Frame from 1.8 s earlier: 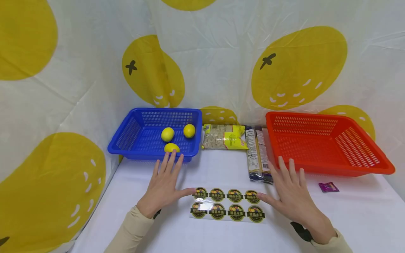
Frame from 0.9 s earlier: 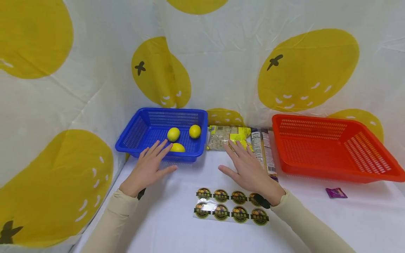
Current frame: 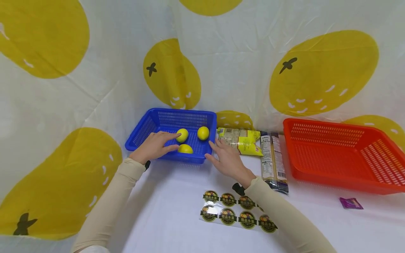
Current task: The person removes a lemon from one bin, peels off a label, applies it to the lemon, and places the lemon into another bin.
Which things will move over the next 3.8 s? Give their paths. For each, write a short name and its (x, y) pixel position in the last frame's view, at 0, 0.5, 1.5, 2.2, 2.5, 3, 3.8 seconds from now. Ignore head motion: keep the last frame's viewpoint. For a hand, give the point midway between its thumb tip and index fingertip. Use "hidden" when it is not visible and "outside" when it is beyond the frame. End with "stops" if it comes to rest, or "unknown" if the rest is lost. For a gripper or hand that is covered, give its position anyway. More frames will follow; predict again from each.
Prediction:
left hand: (183, 141) (184, 141) (189, 149) (191, 151) (192, 151) (192, 152) (192, 145)

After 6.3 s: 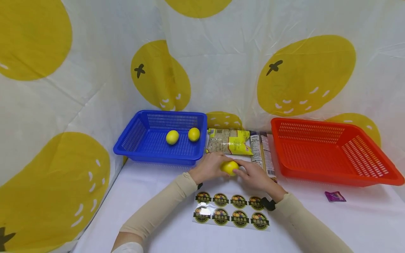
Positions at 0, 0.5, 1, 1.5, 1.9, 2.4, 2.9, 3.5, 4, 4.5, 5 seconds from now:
left hand: (236, 169) (235, 171) (231, 171) (231, 171) (231, 170) (229, 169) (227, 169) (221, 175) (221, 186) (213, 194) (211, 198)
right hand: (237, 166) (236, 169) (236, 169) (236, 169) (236, 168) (239, 168) (242, 171) (243, 182) (242, 191) (238, 196) (237, 200)

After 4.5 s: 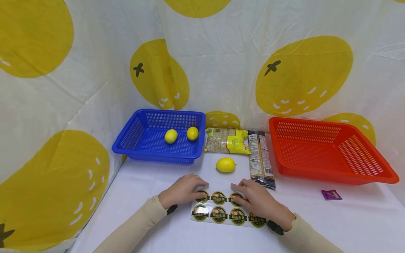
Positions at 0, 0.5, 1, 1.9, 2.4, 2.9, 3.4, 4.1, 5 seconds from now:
round black and gold sticker: (202, 197) (202, 197) (201, 198) (202, 200) (202, 201) (202, 201) (203, 196) (206, 194) (211, 189)
left hand: (211, 192) (210, 196) (209, 198) (207, 198) (207, 199) (207, 200) (207, 195) (210, 192) (216, 188)
right hand: (236, 195) (235, 199) (235, 199) (235, 199) (235, 199) (235, 199) (235, 199) (235, 199) (237, 169)

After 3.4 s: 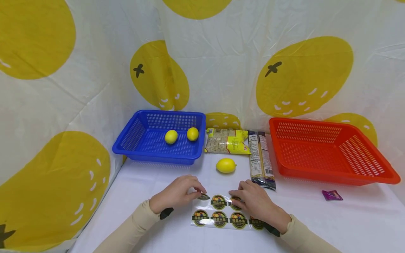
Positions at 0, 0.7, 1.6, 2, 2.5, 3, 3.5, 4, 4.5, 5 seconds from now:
yellow lemon: (226, 165) (226, 165) (226, 165) (225, 165) (225, 165) (225, 165) (225, 165) (225, 166) (225, 172) (224, 175)
round black and gold sticker: (203, 197) (206, 195) (212, 189) (212, 190) (212, 188) (212, 187) (214, 183) (219, 177) (222, 172) (223, 172)
left hand: (207, 196) (210, 193) (216, 189) (215, 189) (216, 187) (216, 186) (218, 182) (224, 175) (226, 170) (226, 168)
right hand: (235, 200) (235, 200) (237, 169) (233, 164) (230, 162) (231, 162) (228, 164) (229, 167) (228, 173) (228, 175)

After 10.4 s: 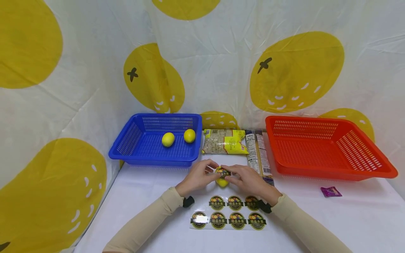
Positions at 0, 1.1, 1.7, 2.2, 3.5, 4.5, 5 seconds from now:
yellow lemon: (222, 178) (221, 178) (221, 178) (222, 177) (235, 164) (267, 142) (288, 143)
round black and gold sticker: (224, 172) (223, 174) (222, 175) (222, 174) (236, 161) (268, 140) (291, 140)
left hand: (224, 172) (229, 178) (229, 178) (228, 178) (241, 165) (275, 144) (297, 145)
right hand: (228, 173) (227, 174) (227, 175) (237, 175) (345, 165) (360, 173) (359, 173)

